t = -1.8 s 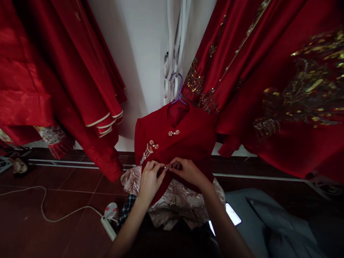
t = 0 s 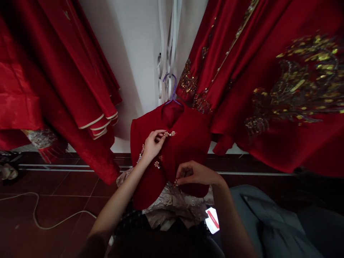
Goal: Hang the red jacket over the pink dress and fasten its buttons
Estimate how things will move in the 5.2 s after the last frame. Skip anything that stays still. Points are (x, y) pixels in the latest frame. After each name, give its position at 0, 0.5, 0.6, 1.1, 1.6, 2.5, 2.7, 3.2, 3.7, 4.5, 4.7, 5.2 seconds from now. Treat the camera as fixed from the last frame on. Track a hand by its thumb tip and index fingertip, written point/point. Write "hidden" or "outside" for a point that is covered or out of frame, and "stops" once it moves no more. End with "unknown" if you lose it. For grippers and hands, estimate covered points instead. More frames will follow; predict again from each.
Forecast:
red jacket with flower buttons: (170, 152) (171, 152) (171, 152) (171, 152) (172, 152) (142, 159) (131, 175) stops
pink brocade dress: (173, 205) (173, 205) (173, 205) (173, 205) (173, 205) (179, 180) (181, 175) (181, 175) (181, 180) (184, 179) stops
left hand: (166, 138)/(167, 133) (174, 139)/(171, 136) (174, 139)/(172, 137) (175, 138)/(177, 138) (156, 131)/(160, 122) (132, 137)/(132, 135) (141, 132)/(137, 119) (139, 121)/(140, 122) (155, 137)/(155, 138) (169, 150)/(170, 151) stops
right hand: (180, 185)/(178, 181) (185, 186)/(183, 183) (185, 185)/(183, 182) (181, 151)/(181, 148) (168, 124)/(183, 120) unknown

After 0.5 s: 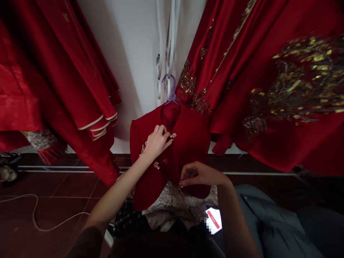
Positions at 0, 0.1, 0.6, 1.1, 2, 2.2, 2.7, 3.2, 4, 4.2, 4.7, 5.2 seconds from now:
red jacket with flower buttons: (170, 152) (170, 152) (170, 152) (170, 152) (141, 160) (130, 175) stops
pink brocade dress: (173, 206) (173, 206) (173, 206) (173, 206) (179, 180) (179, 175) (180, 176) (180, 181) (183, 179) (182, 179) (184, 179) (186, 180)
left hand: (173, 139)/(170, 137) (173, 139)/(170, 137) (174, 139)/(176, 139) (155, 131)/(159, 123) (132, 138)/(131, 136) (140, 133)/(136, 120) (138, 121)/(139, 123) (154, 137)/(154, 139) (168, 151)/(169, 151) (166, 151)/(168, 152) (167, 152)/(169, 152) (172, 147)/(175, 148)
right hand: (184, 186)/(182, 183) (184, 185)/(182, 182) (180, 151)/(180, 148) (167, 125)/(182, 121) unknown

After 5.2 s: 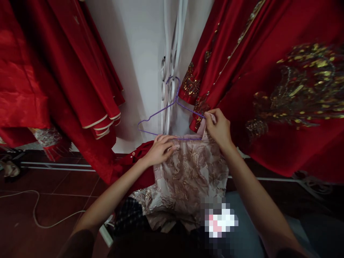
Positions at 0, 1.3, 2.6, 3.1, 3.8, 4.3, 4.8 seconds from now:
red jacket with flower buttons: (137, 176) (137, 176) (131, 169) (141, 157) (143, 152) (139, 152) (137, 151)
left hand: (175, 148)/(177, 149) (141, 124)/(143, 124) (135, 141)/(136, 143) (155, 106)/(155, 109) (152, 115)/(152, 122) (147, 109)/(147, 114) (147, 110)/(147, 115)
right hand: (206, 115)/(205, 115) (207, 115)/(208, 117) (208, 114)/(208, 117) (206, 118)/(207, 121) (189, 123)/(192, 124) (172, 130)/(168, 128) (170, 127)/(164, 125)

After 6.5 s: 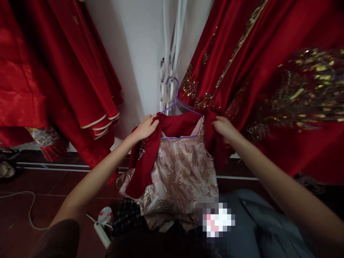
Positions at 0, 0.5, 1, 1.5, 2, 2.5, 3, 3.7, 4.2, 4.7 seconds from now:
red jacket with flower buttons: (159, 140) (171, 140) (169, 145) (173, 147) (172, 148) (172, 148) (173, 148) (173, 147) (173, 147) (171, 152)
left hand: (158, 121)/(160, 124) (156, 125)/(154, 124) (164, 137)/(165, 132) (166, 144)/(165, 140) (167, 146)/(169, 143) (169, 146)/(170, 144) (170, 146)/(170, 146) (146, 163)/(147, 160) (149, 165)/(145, 171) (172, 182)/(176, 178)
right hand: (210, 126)/(202, 122) (184, 146)/(185, 143) (179, 136)/(178, 133) (174, 147)/(174, 140) (173, 143)/(173, 138) (173, 144)/(173, 136) (174, 144)/(172, 136) (179, 168)/(183, 152) (192, 170)/(189, 165) unknown

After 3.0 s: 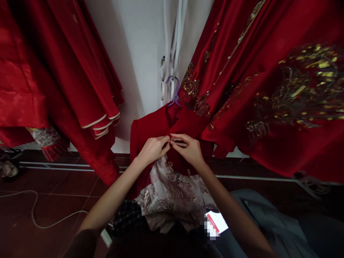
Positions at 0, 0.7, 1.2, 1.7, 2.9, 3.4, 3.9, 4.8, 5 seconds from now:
red jacket with flower buttons: (172, 147) (172, 146) (172, 146) (170, 151) (172, 155) stops
left hand: (169, 145)/(170, 145) (146, 162)/(146, 159) (148, 164)/(144, 171) (172, 181)/(176, 177) (151, 152)/(150, 148) (148, 146)/(149, 145) (150, 149)/(149, 145) (150, 150)/(149, 147) (150, 160)/(149, 155)
right hand: (173, 144)/(172, 135) (178, 167)/(183, 151) (192, 169)/(189, 164) unknown

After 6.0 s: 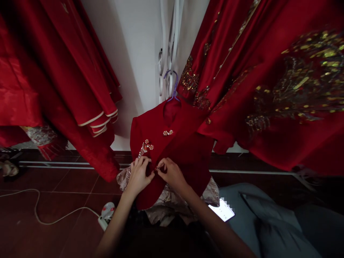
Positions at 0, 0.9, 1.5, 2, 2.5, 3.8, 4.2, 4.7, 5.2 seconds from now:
left hand: (152, 171)/(153, 163) (156, 171)/(157, 168) (158, 169)/(158, 168) (155, 169)/(156, 165) (157, 170)/(154, 166) (159, 166)/(157, 165) (149, 145)/(152, 145) (153, 145)/(156, 146) (174, 135)/(173, 135)
right hand: (159, 170)/(159, 167) (168, 151)/(170, 148) (159, 164)/(157, 160) (158, 164)/(156, 161) (161, 165)/(159, 158) (163, 167)/(162, 167) (166, 169)/(167, 169) (168, 171)/(169, 172) (174, 178)/(175, 177)

